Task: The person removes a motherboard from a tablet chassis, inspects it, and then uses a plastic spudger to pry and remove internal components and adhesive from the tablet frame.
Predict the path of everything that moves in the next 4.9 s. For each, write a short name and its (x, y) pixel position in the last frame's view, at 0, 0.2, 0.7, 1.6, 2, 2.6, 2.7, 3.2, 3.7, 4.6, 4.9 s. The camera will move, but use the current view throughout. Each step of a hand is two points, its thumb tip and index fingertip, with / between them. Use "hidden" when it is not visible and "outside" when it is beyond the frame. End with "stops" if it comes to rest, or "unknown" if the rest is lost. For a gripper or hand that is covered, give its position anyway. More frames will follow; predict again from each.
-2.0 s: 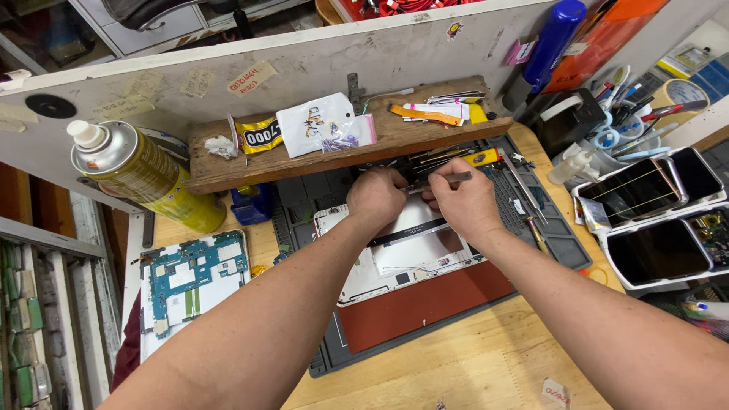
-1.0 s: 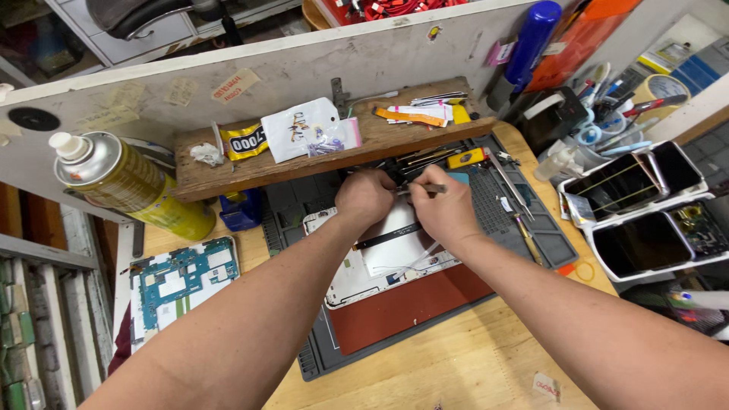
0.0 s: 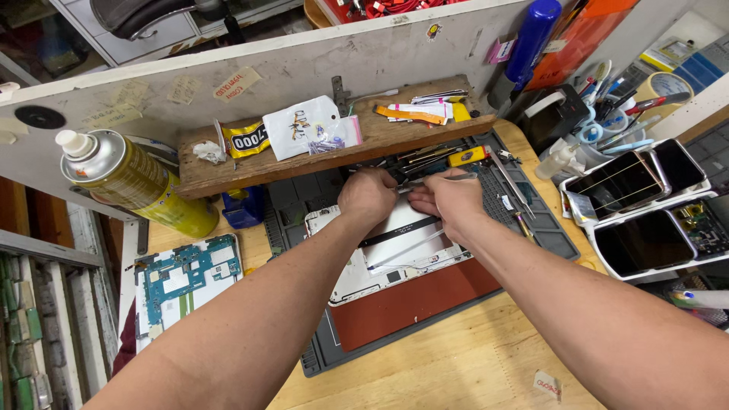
flat metal pry tool: (440, 181) (438, 177) (428, 177) (462, 177) (474, 223) (481, 230) (482, 229) (446, 196) (407, 188) stops
left hand: (391, 192)/(393, 182) (391, 192)/(393, 182) (397, 191)/(396, 184) (349, 193)/(352, 190) (323, 230)/(328, 228) (338, 232)/(339, 230) (334, 232)/(338, 227) (344, 232)/(335, 219) (367, 202)/(366, 189) stops
right hand: (426, 179)/(428, 178) (422, 176)/(423, 178) (430, 177)/(422, 180) (446, 172)/(440, 178) (453, 218)/(447, 225) (460, 224)/(452, 229) (462, 223)/(454, 229) (423, 192)/(420, 192) (393, 182)/(391, 186) stops

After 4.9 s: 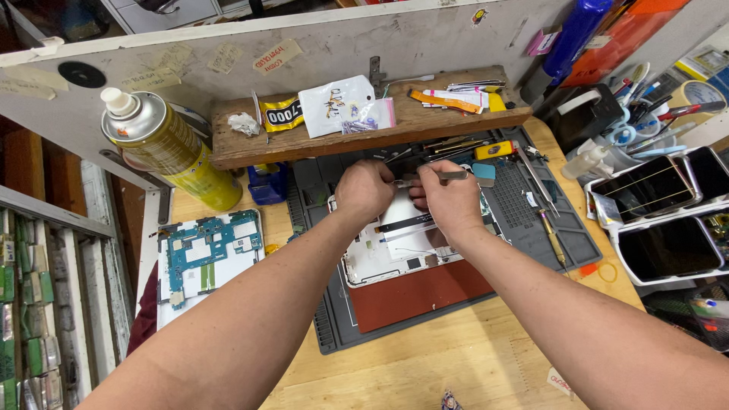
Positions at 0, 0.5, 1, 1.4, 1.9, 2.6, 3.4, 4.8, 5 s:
flat metal pry tool: (437, 178) (513, 208) (513, 208) (513, 208) (513, 208) (513, 208) (513, 208) (439, 186) (435, 187)
long metal tweezers: (536, 178) (528, 164) (557, 156) (459, 169) (448, 173) (483, 185) (564, 192) (585, 224) (585, 224)
left hand: (390, 189)/(391, 180) (390, 189)/(387, 180) (385, 196)/(386, 187) (385, 206)/(384, 195) (386, 205)/(387, 193) (390, 196)/(392, 200) (364, 179)/(368, 171) (378, 209)/(372, 198) (387, 204)/(383, 190)
right hand: (424, 171)/(419, 175) (523, 186)/(533, 182) (527, 189)/(527, 192) (424, 174)/(425, 179) (412, 178)/(414, 187) (447, 180)/(447, 183) (538, 204)/(552, 197) (422, 185)/(418, 182) (418, 184)/(412, 179)

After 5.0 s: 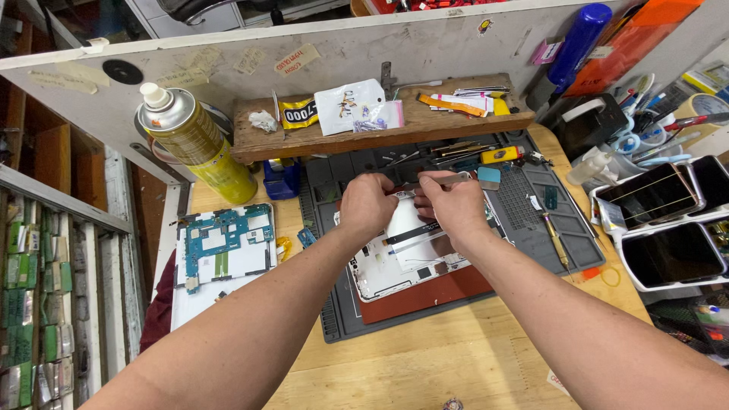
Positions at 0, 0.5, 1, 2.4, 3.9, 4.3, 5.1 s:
flat metal pry tool: (439, 183) (435, 183) (431, 187) (609, 152) (434, 200) (428, 194) (406, 205)
small clear squeeze bottle: (587, 170) (587, 170) (587, 170) (580, 154) (425, 206) (419, 201) (397, 213)
left hand: (392, 200)/(389, 187) (395, 200)/(394, 192) (394, 200)/(393, 192) (367, 202)/(367, 197) (343, 222)/(339, 212) stops
right hand: (422, 181)/(417, 176) (419, 182)/(413, 182) (415, 189)/(410, 188) (567, 156)/(588, 160) (423, 224)/(437, 209) (418, 219)/(435, 210) (398, 229)/(413, 215)

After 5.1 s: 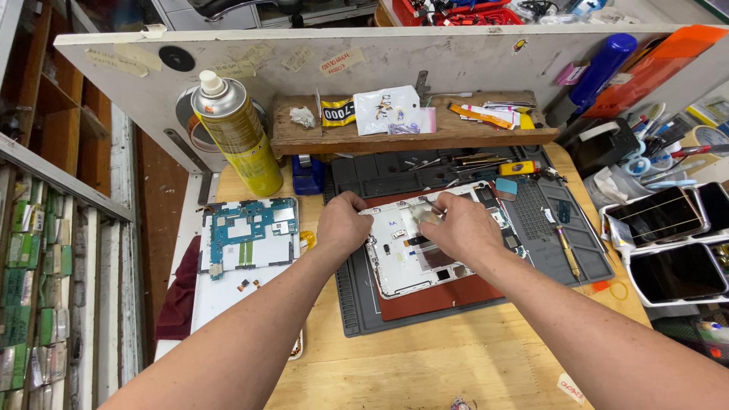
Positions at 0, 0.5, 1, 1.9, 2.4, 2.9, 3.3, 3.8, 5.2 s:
flat metal pry tool: (435, 205) (436, 203) (410, 213) (437, 204) (517, 198) (609, 195) (563, 194) (577, 191) (466, 196)
small clear squeeze bottle: (424, 213) (426, 210) (403, 221) (433, 225) (491, 210) (577, 197) (548, 197) (542, 195) (542, 195)
left hand: (368, 221)/(362, 210) (368, 220)/(362, 209) (369, 218)/(362, 208) (375, 209)/(369, 212) (373, 219)/(364, 211) (376, 220)/(361, 209) (377, 225)/(361, 210) (368, 212)/(361, 202) (420, 204)/(419, 196)
right hand: (424, 228)/(437, 216) (421, 224)/(438, 210) (399, 236)/(415, 218) (427, 215)/(427, 217) (487, 209)/(492, 207) (573, 200)/(581, 197) (534, 207)/(554, 191) (582, 173)/(544, 193) (448, 190)/(450, 193)

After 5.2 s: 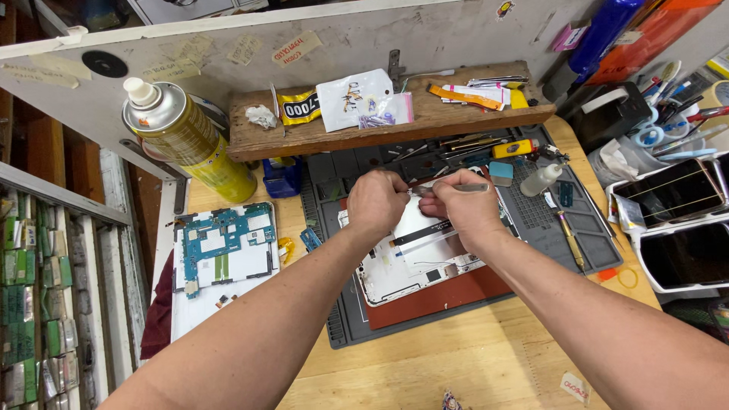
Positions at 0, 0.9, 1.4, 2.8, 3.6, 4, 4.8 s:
flat metal pry tool: (456, 188) (456, 183) (452, 182) (435, 160) (418, 164) stops
right hand: (436, 182)/(437, 186) (432, 183)/(434, 185) (431, 183)/(434, 188) (420, 167)/(419, 169) (410, 166)/(413, 171) stops

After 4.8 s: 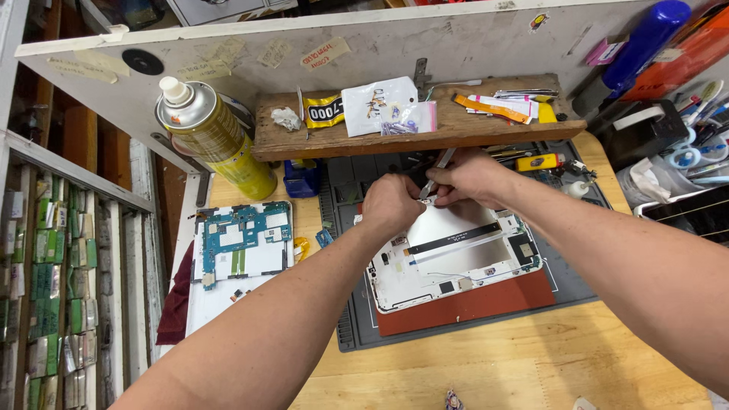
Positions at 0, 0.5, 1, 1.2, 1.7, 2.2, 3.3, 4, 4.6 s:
flat metal pry tool: (437, 172) (465, 186) (458, 199) (457, 196) (448, 208) (468, 186) (431, 211) (447, 203) (446, 204)
left hand: (419, 210)/(415, 197) (420, 206)/(420, 196) (420, 210)/(420, 200) (418, 209)/(419, 199) (418, 211)/(422, 199) (418, 211)/(421, 198) (393, 213)/(396, 204) stops
right hand: (428, 175)/(433, 179) (446, 187)/(443, 185) (442, 200)/(442, 199) (441, 197)/(444, 199) (436, 205)/(440, 205) (442, 194)/(444, 196) (413, 210)/(413, 211) (421, 202)/(421, 205) (422, 205)/(423, 206)

